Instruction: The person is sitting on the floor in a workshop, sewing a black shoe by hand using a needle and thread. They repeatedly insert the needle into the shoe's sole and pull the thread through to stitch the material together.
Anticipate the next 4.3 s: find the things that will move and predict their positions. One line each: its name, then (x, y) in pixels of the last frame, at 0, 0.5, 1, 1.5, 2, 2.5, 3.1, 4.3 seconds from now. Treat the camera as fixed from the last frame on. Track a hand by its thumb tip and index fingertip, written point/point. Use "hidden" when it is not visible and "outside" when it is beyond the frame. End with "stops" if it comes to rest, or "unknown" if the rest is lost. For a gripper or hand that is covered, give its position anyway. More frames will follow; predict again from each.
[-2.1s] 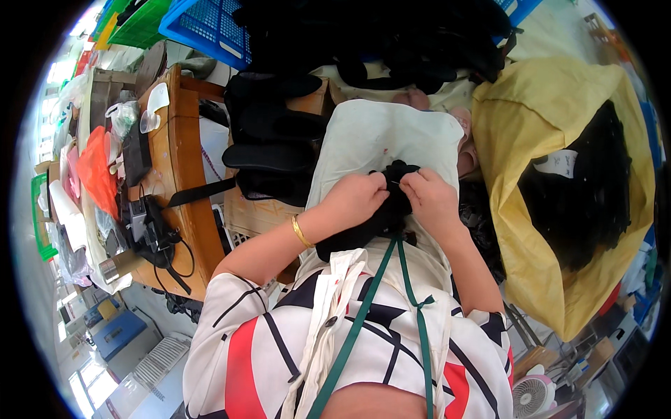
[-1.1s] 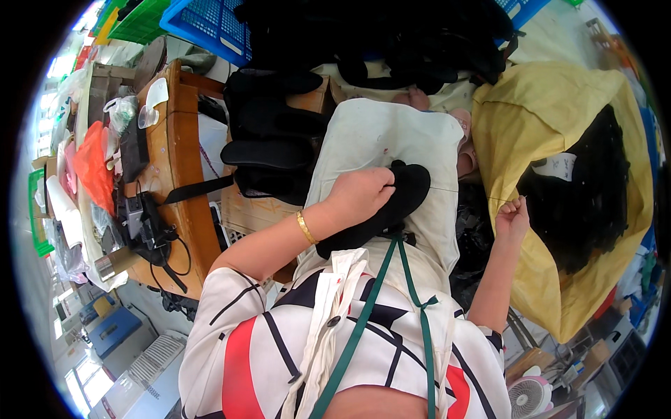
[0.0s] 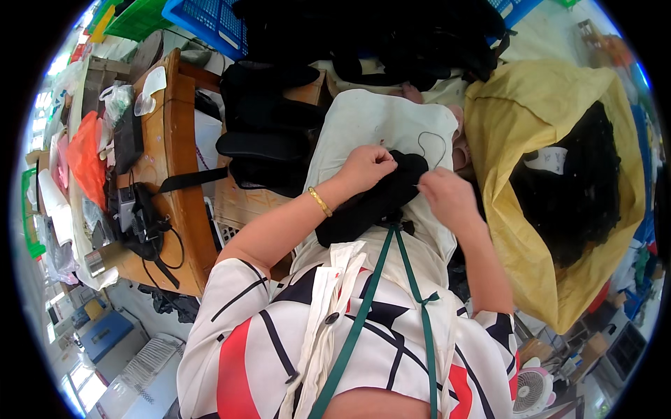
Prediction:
black cloth shoe: (375, 200) (379, 200) (379, 203) (377, 205) (375, 205) (379, 205) (385, 169) hidden
thread snips: (391, 222) (392, 225) (434, 206) (409, 175) (408, 175) (382, 228) stops
needle with black thread: (419, 186) (424, 185) (424, 185) (423, 187) (423, 189) (422, 190) (463, 170) (491, 215)
left hand: (392, 166)/(388, 167) (394, 165)/(394, 168) (393, 167)/(392, 170) (392, 167)/(391, 170) (391, 165)/(391, 169) (391, 185)/(389, 186) (382, 198)/(384, 192) (411, 202)/(415, 190)
right hand: (426, 185)/(430, 182) (381, 227)/(399, 226) (431, 223)/(430, 217) (407, 179)/(417, 174) (404, 177)/(412, 174) (422, 193)/(427, 188) (471, 169)/(466, 162) (516, 198)/(504, 199)

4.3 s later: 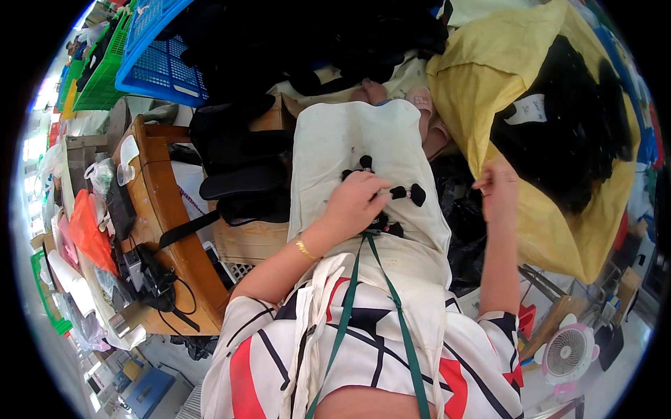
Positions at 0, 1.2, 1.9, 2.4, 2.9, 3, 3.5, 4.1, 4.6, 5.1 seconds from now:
needle with black thread: (476, 185) (386, 202) (376, 216) (378, 224) (376, 223) (378, 215) (295, 237) hidden hidden (317, 265)
small black fabric bow: (408, 194) (353, 202) (355, 211) (367, 225) (371, 227) (372, 221) (289, 233) hidden hidden (313, 262)
left hand: (386, 197)/(386, 185) (355, 208)/(362, 197) (347, 216)/(362, 208) (364, 229)/(364, 219) (369, 228)/(369, 220) (363, 220)/(363, 213) (292, 223)/(296, 221) (315, 245)/(317, 241) (322, 220)/(324, 218) (315, 265)/(314, 266)
right hand: (495, 161)/(484, 165) (393, 203)/(387, 200) (389, 215)/(379, 211) (381, 224)/(375, 223) (377, 220)/(365, 198) (386, 207)/(377, 188) (452, 225)/(447, 230) (418, 217)/(417, 224) (412, 210)/(411, 216) (472, 156)/(470, 161)

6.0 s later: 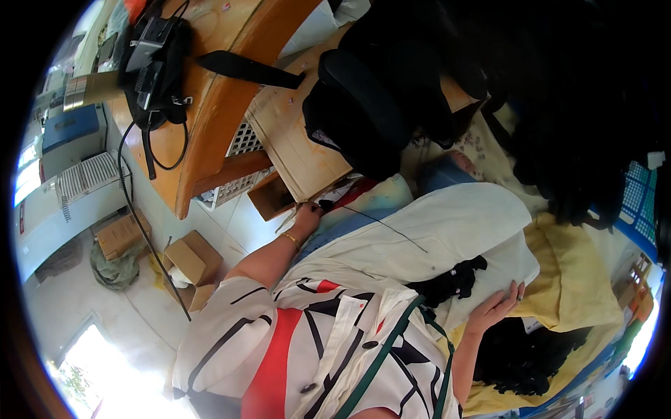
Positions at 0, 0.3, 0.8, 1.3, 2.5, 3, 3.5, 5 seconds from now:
black cloth shoe: (417, 92) (417, 92) (417, 92) (417, 92) (417, 92) (417, 92) (417, 92) (480, 166)
needle with black thread: (317, 206) (315, 205) (350, 193) (330, 192) (486, 237) (484, 267) (502, 371) (525, 323)
small black fabric bow: (323, 206) (320, 205) (347, 185) (337, 187) (495, 238) (476, 263) (440, 269) (424, 205)
left hand: (321, 209)/(318, 208) (318, 209)/(313, 206) (342, 187)/(345, 184) (332, 190)/(330, 188) (484, 237)/(488, 228) (473, 269)/(481, 260) (441, 274)/(449, 271) (449, 184)/(468, 162)
right hand: (504, 292)/(516, 282) (502, 291)/(515, 281) (501, 281)/(514, 271) (484, 293)/(484, 287) (497, 282)/(501, 277) (481, 275)/(490, 277) (527, 375)/(520, 375) (531, 326)/(531, 322)

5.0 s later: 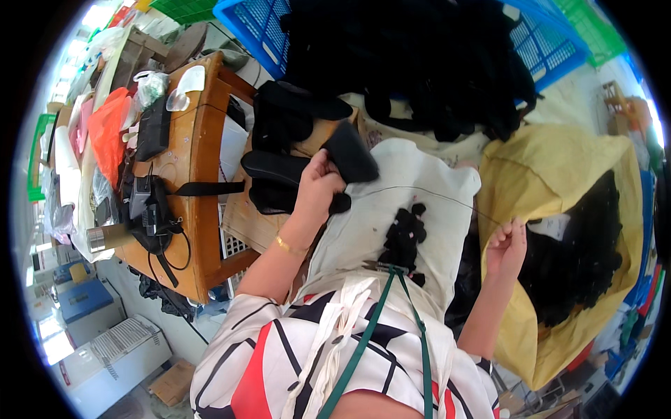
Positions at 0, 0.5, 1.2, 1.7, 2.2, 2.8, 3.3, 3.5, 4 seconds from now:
black cloth shoe: (349, 154) (384, 221) (395, 212) (394, 214) (394, 211) (391, 211) (406, 190) (430, 213) (411, 230)
needle with black thread: (511, 224) (487, 241) (406, 232) (402, 236) (403, 233) (408, 214) (436, 237) (438, 244) (497, 270)
small black fabric bow: (339, 202) (377, 250) (393, 245) (393, 247) (392, 244) (394, 244) (377, 240) (381, 238) (357, 232)
left hand: (342, 179)/(345, 158) (388, 239)/(389, 234) (403, 219)/(396, 227) (403, 224)/(398, 229) (402, 218)/(396, 225) (407, 224)/(400, 232) (404, 243)/(400, 234) (410, 239)/(410, 231) (387, 238)/(386, 232)
right hand: (518, 221)/(515, 218) (490, 242)/(487, 240) (408, 244)/(404, 242) (409, 239)/(405, 241) (406, 239)/(404, 236) (412, 225)/(414, 225) (434, 234)/(434, 235) (446, 238)/(440, 241) (512, 269)/(506, 276)

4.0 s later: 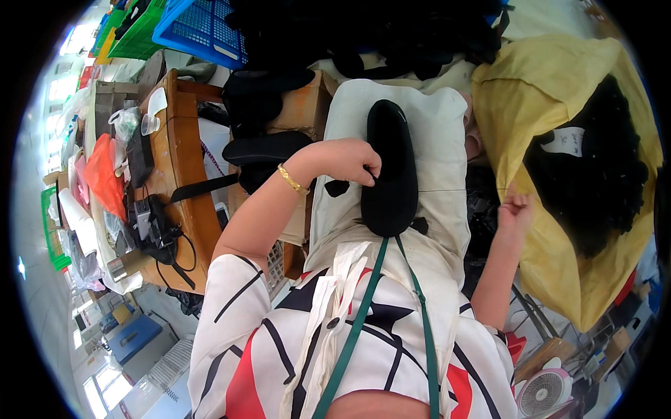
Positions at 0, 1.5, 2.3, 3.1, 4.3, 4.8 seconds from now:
needle with black thread: (514, 196) (402, 179) (537, 211) (398, 192) (408, 207) (411, 209)
small black fabric bow: (339, 186) (394, 176) (389, 190) (390, 196) (401, 214) (403, 215)
left hand: (371, 184)/(371, 179) (389, 185)/(389, 184) (391, 188)/(389, 190) (384, 183)/(389, 184) (401, 202)/(400, 201) (402, 203)/(401, 201)
right hand: (531, 192)/(525, 201) (402, 181)/(406, 178) (549, 209)/(549, 209) (409, 202)/(406, 194) (409, 208)/(407, 207) (413, 213)/(407, 206)

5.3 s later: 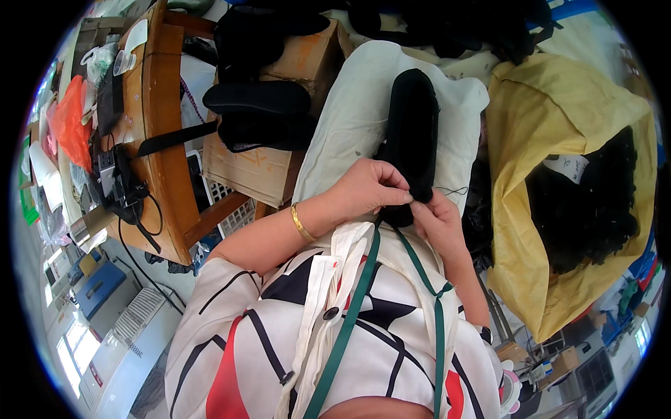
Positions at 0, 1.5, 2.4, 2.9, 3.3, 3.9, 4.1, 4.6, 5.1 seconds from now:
black cloth shoe: (411, 142) (405, 157) (408, 152) (406, 149) (406, 149) (406, 149) (405, 148) (406, 152) (411, 153)
needle with black thread: (413, 201) (435, 184) (505, 213) (402, 192) (400, 191) (387, 187) (386, 182) (438, 144) (456, 158)
small black fabric bow: (404, 207) (379, 190) (390, 204) (395, 200) stops
left hand: (409, 198)/(404, 194) (386, 195)/(389, 187) (384, 202)/(393, 196) (376, 207)/(391, 200) (376, 208)/(392, 198) (379, 209)/(391, 198) (376, 211)/(390, 198) (382, 199)/(388, 194) (385, 199)/(390, 193)
right hand: (413, 206)/(411, 193) (444, 181)/(439, 188) (527, 206)/(527, 199) (416, 202)/(412, 194) (416, 203)/(410, 193) (397, 188)/(398, 183) (401, 181)/(402, 176) (449, 137)/(442, 144) (461, 166)/(459, 162)

